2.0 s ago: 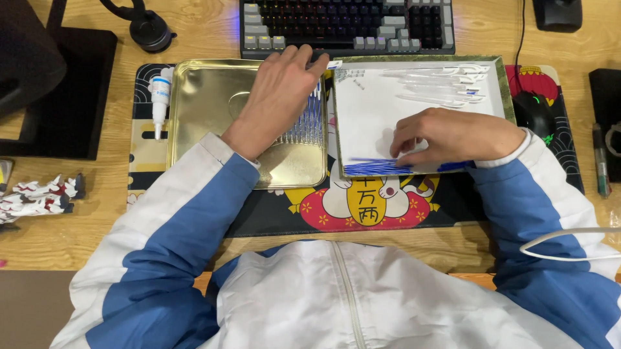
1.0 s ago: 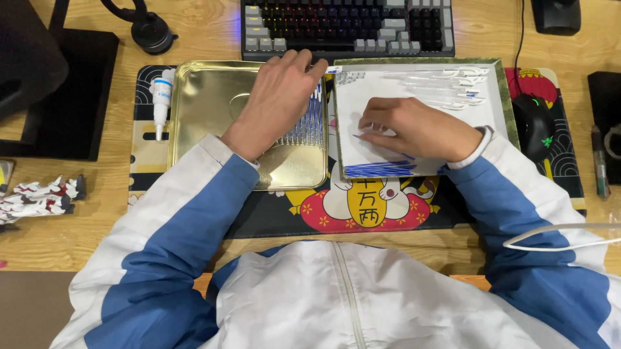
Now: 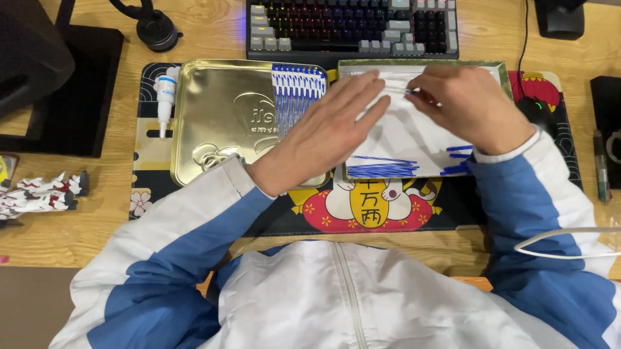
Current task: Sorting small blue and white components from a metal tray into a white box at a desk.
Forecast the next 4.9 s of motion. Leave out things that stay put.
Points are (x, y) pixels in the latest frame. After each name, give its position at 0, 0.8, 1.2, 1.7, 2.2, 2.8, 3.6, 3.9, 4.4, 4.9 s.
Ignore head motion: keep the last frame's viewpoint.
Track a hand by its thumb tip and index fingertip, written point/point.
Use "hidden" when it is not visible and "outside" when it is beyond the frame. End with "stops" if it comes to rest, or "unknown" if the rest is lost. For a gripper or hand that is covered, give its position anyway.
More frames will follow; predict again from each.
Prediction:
clear pen with white clip: (394, 90) (442, 75) (443, 79) (438, 81) hidden hidden hidden hidden hidden hidden
clear pen with white clip: (276, 101) (276, 101) (276, 101) (276, 101) (276, 101) (276, 101) (276, 101) (274, 102) (265, 98) (238, 95)
blue pen plunger: hidden hidden hidden hidden hidden (274, 67) (274, 67) (273, 68) (255, 67) (221, 65)
left hand: (356, 119)/(384, 99) (379, 180)/(356, 180) (377, 179)/(355, 180) (376, 178)/(355, 179) (359, 142)/(358, 143) (267, 102)/(268, 93) (273, 109)/(276, 94) (275, 110)/(276, 95) (269, 106)/(265, 93) (252, 106)/(239, 100)
right hand: (408, 95)/(422, 94) (467, 81)/(476, 75) (464, 86)/(470, 79) (463, 92)/(467, 80) (419, 93)/(420, 86) (351, 129)/(359, 132) (343, 136)/(353, 141) stops

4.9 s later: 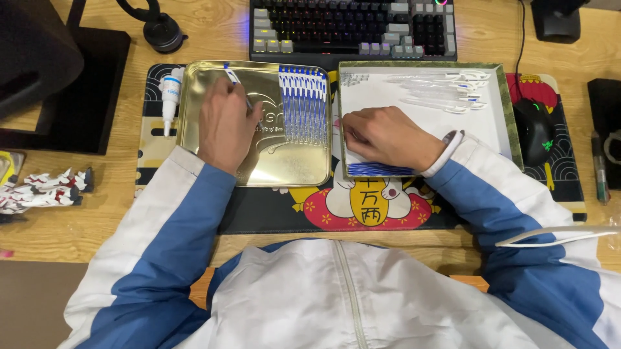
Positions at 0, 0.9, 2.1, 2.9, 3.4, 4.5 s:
clear pen with white clip: (243, 94) (262, 90) (324, 127) (325, 123) (334, 136) (335, 130)
blue pen plunger: (226, 66) (277, 66) (343, 107) (342, 117) (361, 134) (455, 141)
left hand: (256, 105)/(243, 99) (266, 94)/(266, 90) (320, 139)/(331, 113) (314, 135)/(332, 117) (313, 142)/(340, 131) (317, 139)/(339, 121)
right hand: (344, 135)/(355, 138) (352, 109)/(356, 117) (319, 168)/(326, 164) (338, 128)/(344, 133) (367, 136)/(366, 134) (459, 143)/(463, 128)

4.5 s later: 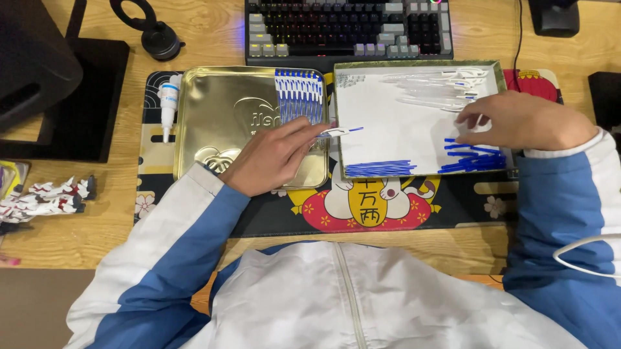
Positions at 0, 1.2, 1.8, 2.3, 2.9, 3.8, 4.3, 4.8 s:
clear pen with white clip: (328, 134) (338, 94) (335, 74) (334, 67) (368, 86) (434, 108) (430, 112) (438, 117)
thin blue ink refill: (355, 129) (368, 96) (373, 83) (377, 142) (376, 161) hidden hidden hidden
left hand: (312, 143)/(333, 124) (303, 101)/(337, 95) (291, 88)/(323, 69) (297, 88)/(323, 62) (342, 107)/(369, 75) (369, 141)/(357, 134) (376, 125)/(359, 117) (358, 116)/(354, 111)
right hand: (456, 143)/(460, 127) (396, 102)/(391, 104) (397, 88)/(396, 92) (394, 143)/(385, 139) (375, 108)/(375, 84) (455, 115)/(456, 113) (435, 105)/(452, 106) (366, 123)/(361, 108)

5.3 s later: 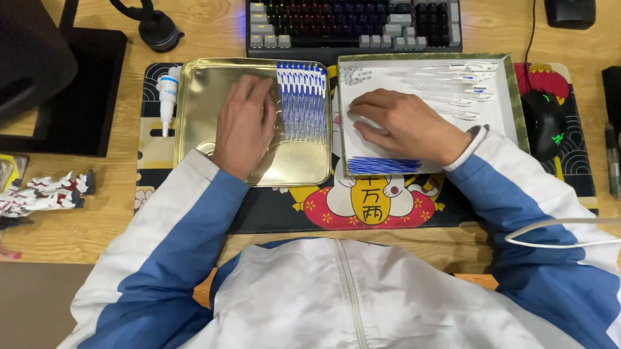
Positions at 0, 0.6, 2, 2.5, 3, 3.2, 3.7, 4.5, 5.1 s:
clear pen with white clip: (281, 100) (281, 100) (274, 99) (251, 91) (324, 108) (313, 108) (320, 111) (335, 122) (340, 132)
blue pen plunger: (279, 65) (279, 65) (274, 65) (261, 65) (346, 85) (338, 81) (335, 82) (365, 114) (371, 127)
left hand: (266, 101)/(271, 84) (273, 102)/(273, 97) (278, 108)/(272, 97) (250, 100)/(245, 99) (318, 119)/(331, 92) (312, 115)/(326, 89) (315, 128)/(323, 95) (314, 125)/(333, 112) (325, 137)/(343, 123)
right hand: (355, 125)/(351, 117) (353, 127)/(351, 117) (353, 123)/(348, 115) (353, 124)/(347, 114) (323, 153)/(321, 153) (322, 151)/(321, 154) (319, 154)/(321, 156) (368, 119)/(369, 110) (380, 127)/(373, 134)

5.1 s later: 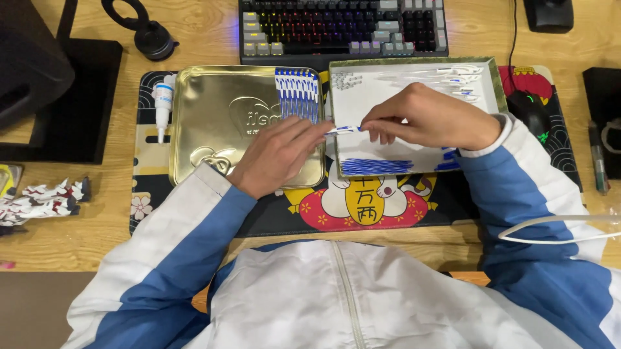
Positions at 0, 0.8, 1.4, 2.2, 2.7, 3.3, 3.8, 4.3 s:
clear pen with white clip: (331, 132) (330, 130) (329, 129) (332, 130) (331, 130) (359, 125) (338, 89) (333, 81)
blue pen plunger: (362, 128) (480, 147) hidden hidden hidden hidden hidden hidden
thin blue ink refill: hidden (356, 125) (355, 126) (355, 128) (355, 128) (378, 127) (383, 98) (384, 87)
left hand: (317, 139)/(335, 125) (321, 140)/(332, 122) (320, 136)/(330, 121) (319, 140)/(331, 124) (320, 140)/(332, 125) (330, 125)/(354, 120) (308, 91)/(332, 87) (292, 89)/(318, 78)
right hand: (370, 128)/(364, 135) (465, 165)/(461, 161) (439, 126)/(435, 112) (443, 108)/(446, 104) (439, 105)/(444, 98) (381, 128)/(377, 126) (407, 108)/(404, 104) (404, 105)/(411, 114)

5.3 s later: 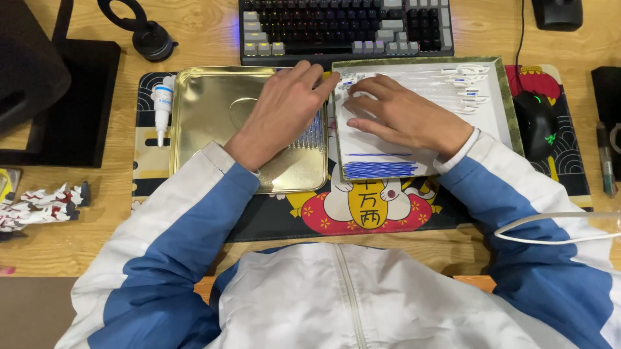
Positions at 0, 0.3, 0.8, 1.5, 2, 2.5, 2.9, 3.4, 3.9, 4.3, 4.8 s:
clear pen with white clip: (344, 82) (353, 88) (388, 84) (441, 80) (439, 78) hidden hidden hidden hidden hidden hidden
clear pen with white clip: (284, 104) (284, 104) (284, 104) (284, 104) (284, 104) (284, 104) (284, 104) (284, 104) (284, 104) (279, 110) (264, 102)
left hand: (310, 93)/(332, 76) (320, 98)/(342, 79) (362, 124)/(366, 100) (377, 186)/(370, 183) (366, 170)/(371, 161) (276, 111)/(281, 97) (282, 116)/(284, 96) (283, 118)/(280, 98) (285, 119)/(281, 97) (283, 121)/(279, 98) (256, 117)/(256, 104)
right hand: (351, 125)/(346, 105) (360, 93)/(378, 79) (406, 91)/(409, 79) (463, 85)/(468, 80) (444, 75)/(453, 71) (355, 114)/(361, 114) (342, 124)/(343, 123) (341, 129)/(344, 128) stops

